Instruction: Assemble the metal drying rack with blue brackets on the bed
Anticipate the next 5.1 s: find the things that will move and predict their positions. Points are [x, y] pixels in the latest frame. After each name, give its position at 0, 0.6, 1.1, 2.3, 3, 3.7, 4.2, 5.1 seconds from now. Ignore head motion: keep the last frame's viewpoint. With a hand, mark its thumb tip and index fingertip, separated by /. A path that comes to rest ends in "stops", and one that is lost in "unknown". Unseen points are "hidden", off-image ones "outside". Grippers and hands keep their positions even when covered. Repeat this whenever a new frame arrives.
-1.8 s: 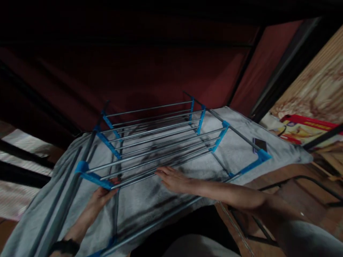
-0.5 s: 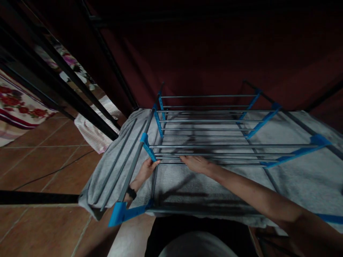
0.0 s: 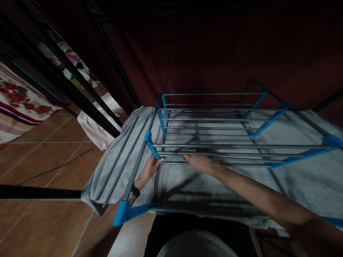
metal drying rack with blue brackets: [215, 146] [216, 146] [216, 146] [215, 146] [211, 145] [205, 145] [215, 146] [216, 146]

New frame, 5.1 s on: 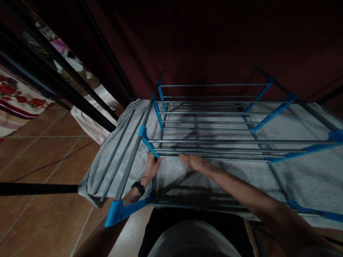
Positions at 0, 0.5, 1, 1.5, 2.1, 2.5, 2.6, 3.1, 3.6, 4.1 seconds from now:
left hand: [161, 157]/[160, 153] [161, 157]/[160, 151] [160, 157]/[160, 151] [160, 157]/[160, 152] [161, 158]/[160, 152] [157, 153]/[154, 144] stops

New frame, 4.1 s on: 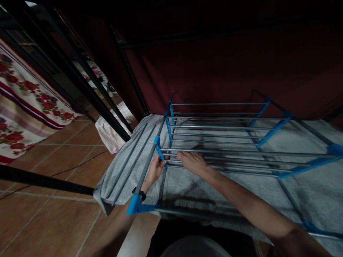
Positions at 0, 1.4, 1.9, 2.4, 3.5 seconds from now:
right hand: [178, 158]/[176, 155] [176, 157]/[178, 157] [183, 163]/[175, 158] [176, 151]/[174, 150] [171, 149]/[173, 148]

